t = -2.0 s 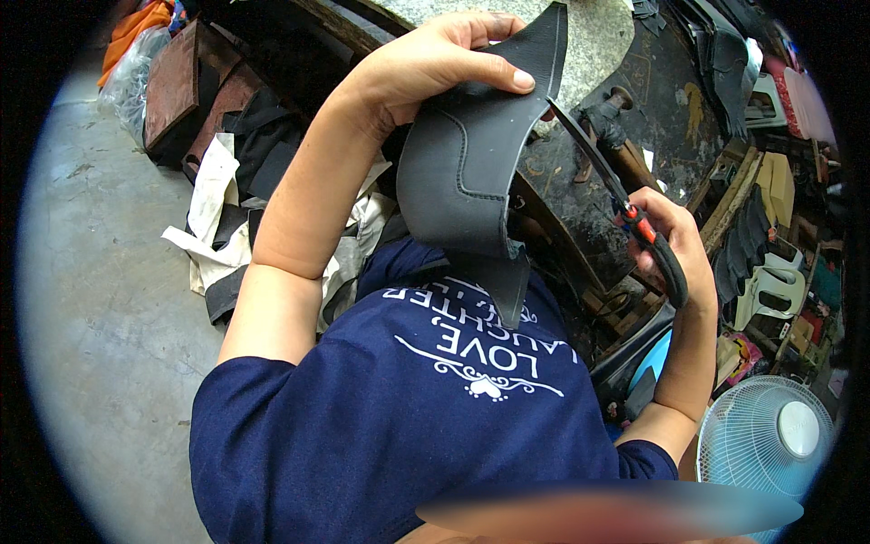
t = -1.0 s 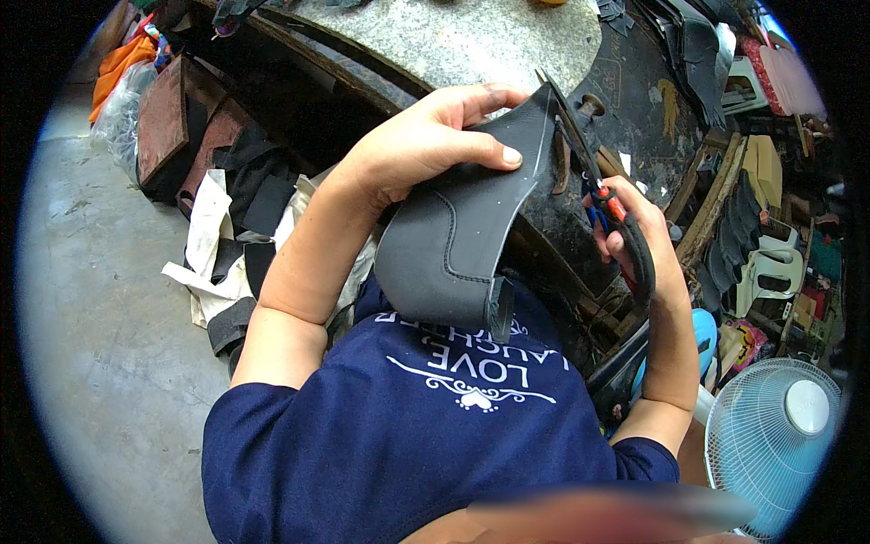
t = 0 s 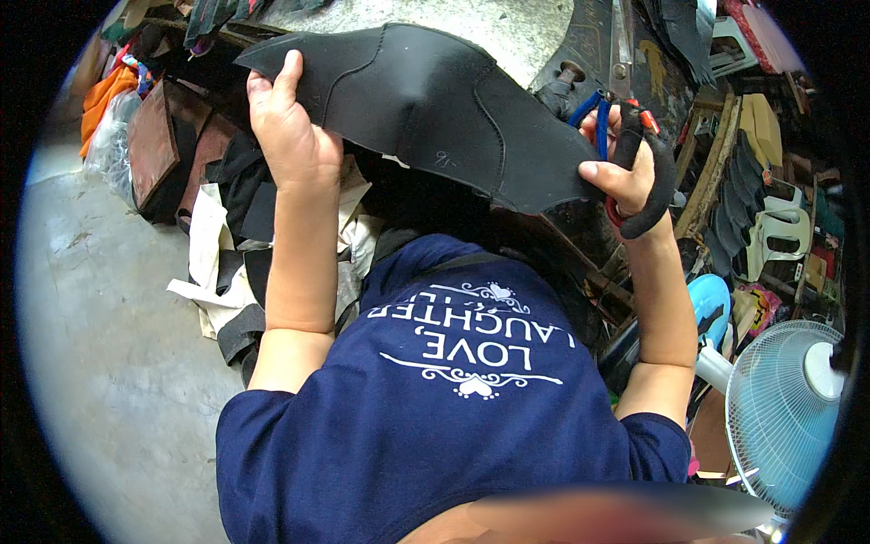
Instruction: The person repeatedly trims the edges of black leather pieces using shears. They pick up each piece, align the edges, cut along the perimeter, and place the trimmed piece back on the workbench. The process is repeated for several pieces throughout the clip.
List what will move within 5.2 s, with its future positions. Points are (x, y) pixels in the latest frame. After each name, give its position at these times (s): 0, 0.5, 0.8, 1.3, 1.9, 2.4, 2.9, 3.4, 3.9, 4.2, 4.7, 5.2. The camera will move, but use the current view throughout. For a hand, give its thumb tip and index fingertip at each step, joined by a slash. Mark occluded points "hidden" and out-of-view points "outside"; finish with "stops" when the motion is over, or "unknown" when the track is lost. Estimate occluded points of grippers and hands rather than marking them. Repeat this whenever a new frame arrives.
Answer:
black leather shoe upper: (428, 109) (472, 149) (449, 74) outside outside (483, 0) (482, 1) (358, 127) (385, 168) (379, 174) stops
shears with blue and black handles: (623, 106) (625, 77) (586, 87) (565, 175) (564, 175) (576, 179) (578, 178) (695, 164) (605, 166) (583, 167) (577, 178) (579, 179)
left hand: (294, 55)/(270, 44) (510, 328)/(504, 276) (496, 180)/(491, 121) (408, 34)/outside (410, 24)/(429, 3) (410, 25)/(432, 6) (409, 30)/(426, 6) (217, 88)/(201, 63) (454, 83)/(460, 68) (456, 101)/(463, 92) (461, 106)/(468, 98) (463, 104)/(471, 95)
right hand: (576, 165)/(583, 117) (567, 143)/(572, 94) (515, 169)/(540, 110) (599, 237)/(563, 189) (609, 240)/(569, 193) (628, 237)/(574, 199) (610, 242)/(582, 190) (722, 213)/(683, 173) (673, 226)/(592, 189) (628, 226)/(577, 193) (626, 233)/(582, 201) (610, 242)/(580, 190)

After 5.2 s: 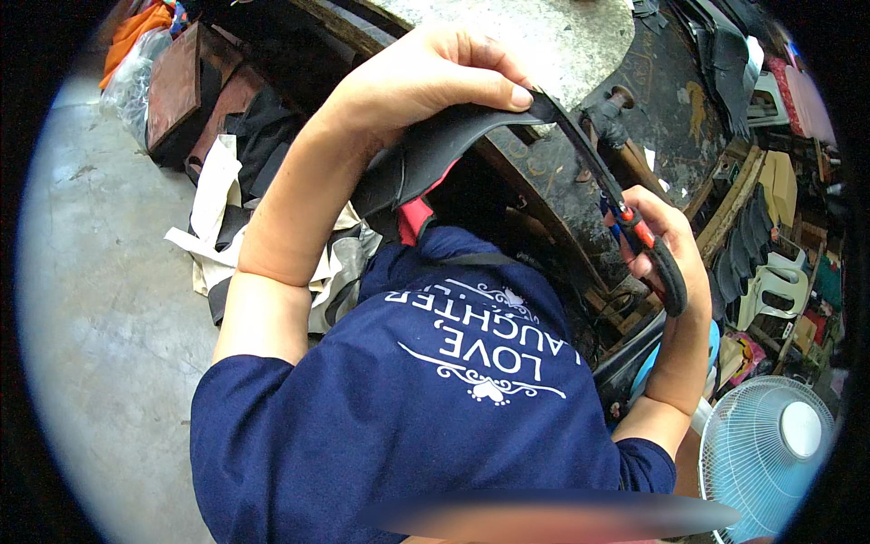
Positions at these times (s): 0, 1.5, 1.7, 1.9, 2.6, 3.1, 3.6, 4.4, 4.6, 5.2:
black leather shoe upper: (421, 156) (464, 132) (516, 128) (545, 116) (524, 148) (522, 142) (508, 153) (509, 157) (506, 160) (499, 164)
shears with blue and black handles: (618, 204) (694, 132) stops
left hand: (525, 105)/(531, 99) (480, 6)/outside (521, 14)/outside (523, 90)/(533, 42) (532, 90)/(531, 77) (526, 93)/(528, 80) (527, 92)/(527, 81) (546, 82)/(546, 73) (550, 82)/(550, 69) (562, 77)/(559, 64)
right hand: (638, 271)/(609, 213) (524, 113)/(474, 85) (547, 105)/(533, 85) (590, 97)/(570, 73) (565, 107)/(551, 92) (550, 108)/(537, 102) (535, 118)/(528, 118) (531, 120)/(525, 113) (530, 121)/(524, 113) (526, 121)/(528, 129)

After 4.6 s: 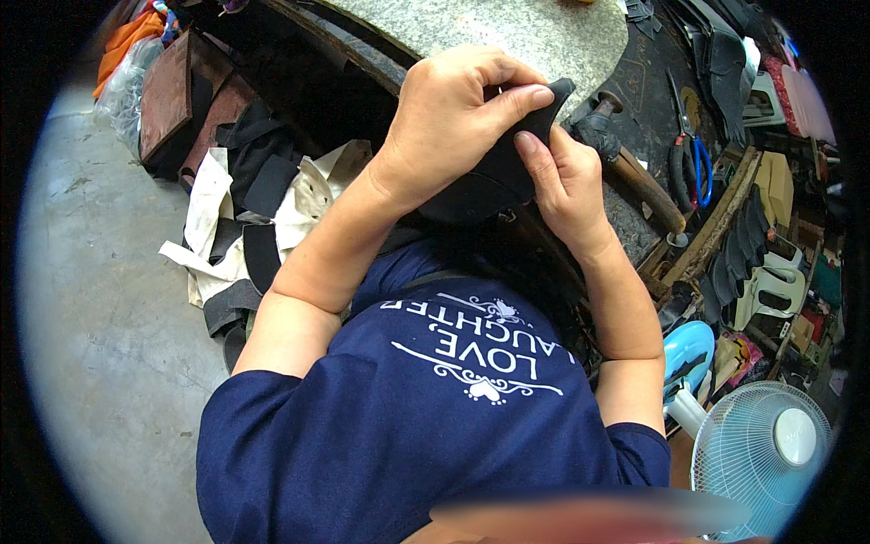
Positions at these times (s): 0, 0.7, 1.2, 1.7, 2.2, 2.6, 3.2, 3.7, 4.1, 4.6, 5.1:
black leather shoe upper: (492, 177) (485, 180) (477, 186) (491, 147) (480, 164) (487, 163) (492, 163) (490, 164) (480, 130) (613, 129) (588, 125)
wooden-handled cobbler's hammer: (620, 159) (620, 159) (620, 159) (612, 151) (602, 103) (591, 107) (629, 112) (659, 110) (637, 134) hidden hidden
left hand: (537, 96)/(538, 82) (550, 90)/(547, 76) (555, 80)/(549, 80) (471, 129)/(470, 122) (463, 125)/(464, 123) (476, 122)/(475, 119) (481, 123)/(480, 119) (476, 131)/(476, 122) (446, 105)/(455, 83) (572, 98)/(560, 30) (517, 99)/(536, 81)
right hand: (516, 136)/(511, 127) (513, 136)/(516, 143) (506, 140)/(516, 149) (607, 155)/(619, 120) (602, 102)/(614, 72) (601, 110)/(609, 82) (612, 130)/(620, 94) (636, 114)/(647, 84) (635, 143)/(651, 118) (604, 179)/(597, 165) (579, 141)/(569, 130)

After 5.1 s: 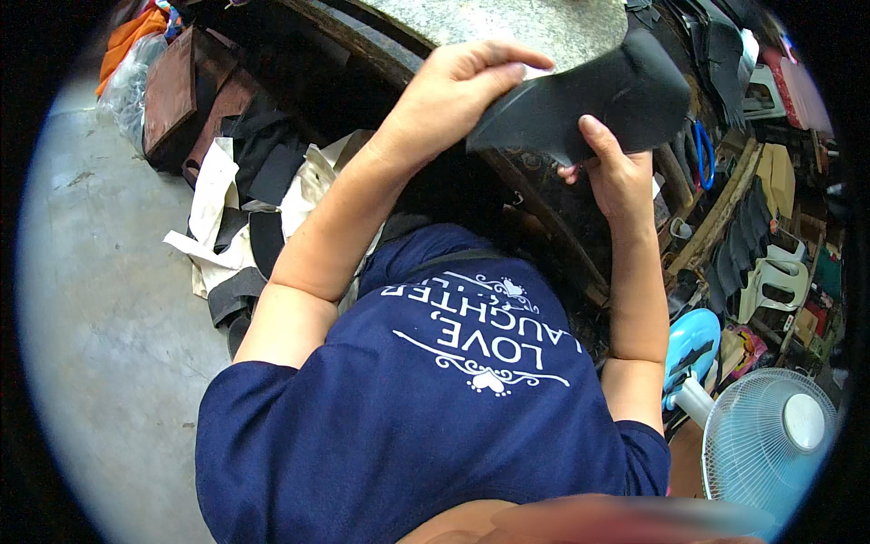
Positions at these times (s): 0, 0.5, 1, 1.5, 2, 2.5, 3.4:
black leather shoe upper: (591, 106) (607, 108) (605, 107) (606, 109) (611, 113) stops
left hand: (523, 80)/(540, 64) (491, 115)/(492, 90) (494, 118)/(489, 105) (486, 120)/(484, 108) (483, 114)/(483, 102) (489, 110)/(490, 87) (505, 111)/(502, 100)
right hand: (584, 122)/(573, 113) (605, 116)/(594, 108) (604, 119)/(589, 114) (602, 125)/(592, 112) (596, 127)/(590, 113) stops

